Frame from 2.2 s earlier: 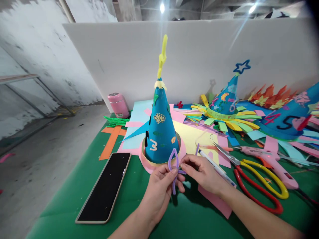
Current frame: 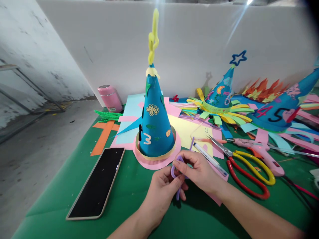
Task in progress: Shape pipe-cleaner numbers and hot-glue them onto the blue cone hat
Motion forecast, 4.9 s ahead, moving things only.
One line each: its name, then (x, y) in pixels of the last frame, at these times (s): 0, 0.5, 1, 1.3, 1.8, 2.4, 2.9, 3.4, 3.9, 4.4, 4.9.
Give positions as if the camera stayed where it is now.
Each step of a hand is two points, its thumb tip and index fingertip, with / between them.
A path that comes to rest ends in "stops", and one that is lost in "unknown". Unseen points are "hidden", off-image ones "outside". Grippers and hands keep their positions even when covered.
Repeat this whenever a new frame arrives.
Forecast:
purple pipe-cleaner number 4: (177, 175) (171, 165) (174, 161) (175, 162) (175, 160) (174, 161) (176, 163) (176, 165) (175, 163) (176, 163) (178, 163)
left hand: (187, 173)/(184, 181) (177, 166)/(178, 167) (177, 165)/(179, 165) (175, 164)/(176, 174) (170, 166)/(172, 159) (170, 163)/(173, 163) (172, 162)/(170, 172) (170, 159)/(169, 171) (171, 160)/(169, 171) (170, 163)/(168, 174) (173, 169)/(173, 168)
right hand: (175, 163)/(178, 171) (175, 161)/(174, 168) (177, 160)/(181, 167) (179, 160)/(186, 169) (179, 157)/(185, 167) (178, 159)/(184, 168) (179, 160)/(187, 168) (179, 161)/(189, 169) (178, 162)/(181, 166) stops

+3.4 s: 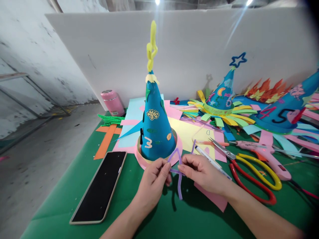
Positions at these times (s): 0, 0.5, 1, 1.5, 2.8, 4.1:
purple pipe-cleaner number 4: (177, 169) (176, 167) (177, 167) (179, 167) (185, 174) (184, 179)
left hand: (172, 163)/(170, 175) (172, 164)/(171, 175) (171, 167)/(170, 178) (175, 173)/(174, 172) (181, 174)/(177, 181) (181, 181)/(182, 181)
right hand: (180, 165)/(190, 173) (179, 166)/(182, 170) (181, 167)/(185, 169) (181, 167)/(184, 169) (178, 166)/(181, 171) (179, 170)/(182, 173)

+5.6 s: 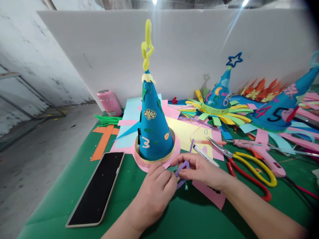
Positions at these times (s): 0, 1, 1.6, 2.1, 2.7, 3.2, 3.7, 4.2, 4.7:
purple pipe-cleaner number 4: (182, 173) (175, 168) (171, 160) (169, 160) (172, 163) (174, 169) (176, 159) (179, 173) (179, 175)
left hand: (175, 182)/(176, 183) (173, 167)/(173, 175) (171, 165)/(174, 170) (172, 165)/(172, 169) (172, 166)/(171, 171) (182, 174)/(181, 180) (180, 164)/(179, 167) (182, 171)/(180, 175) (185, 174)/(183, 175)
right hand: (178, 174)/(172, 167) (180, 157)/(179, 163) (179, 158)/(173, 161) (176, 169)/(170, 172) (179, 156)/(176, 161) (174, 159)/(175, 166) (178, 152)/(175, 153) (178, 157)/(172, 158) (177, 159)/(170, 158)

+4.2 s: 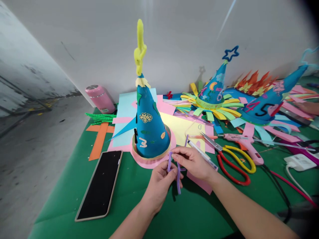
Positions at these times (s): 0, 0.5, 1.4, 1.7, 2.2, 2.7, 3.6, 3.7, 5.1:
purple pipe-cleaner number 4: (175, 171) (176, 172) (169, 162) (168, 159) (176, 164) (178, 168) (166, 158) (166, 158) (174, 171)
left hand: (178, 168)/(176, 172) (181, 171)/(179, 172) (174, 165)/(174, 165) (171, 163)/(170, 164) (177, 168)/(176, 172) (179, 171)/(178, 177) (168, 163)/(168, 165) (168, 163)/(169, 166) (180, 174)/(182, 184)
right hand: (174, 156)/(169, 157) (173, 159)/(167, 157) (175, 164)/(177, 172) (175, 166)/(174, 172) (179, 152)/(175, 154) (180, 153)/(177, 156) (173, 162)/(172, 164) (172, 163)/(172, 166) (171, 173)/(167, 164)

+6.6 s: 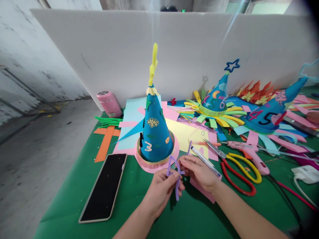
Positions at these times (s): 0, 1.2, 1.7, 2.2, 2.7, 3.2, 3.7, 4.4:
purple pipe-cleaner number 4: (175, 173) (178, 181) (179, 182) (179, 180) (172, 167) (174, 172) (177, 179) (174, 175)
left hand: (180, 172)/(181, 179) (182, 181)/(185, 190) (181, 181)/(184, 191) (183, 179)/(183, 187) (174, 168)/(175, 173) (179, 171)/(179, 177) (182, 180)/(184, 184) (182, 179)/(182, 185)
right hand: (181, 161)/(181, 169) (182, 164)/(177, 173) (181, 170)/(180, 173) (181, 163)/(180, 167) (210, 148)/(209, 156) (198, 158)/(196, 143) (181, 176)/(181, 178) (181, 179)/(182, 183)

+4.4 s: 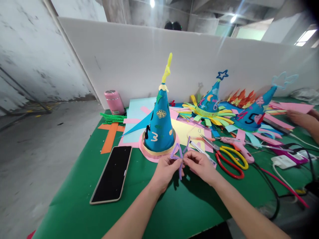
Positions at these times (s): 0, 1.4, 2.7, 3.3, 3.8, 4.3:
purple pipe-cleaner number 4: (178, 157) (186, 154) stops
left hand: (184, 159)/(184, 165) (187, 154)/(188, 163) (188, 155)/(187, 158) stops
right hand: (183, 160)/(184, 164) (190, 153)/(192, 157) (189, 154)/(189, 158) (189, 154)/(192, 159) (188, 154)/(190, 158) (188, 153)/(190, 157)

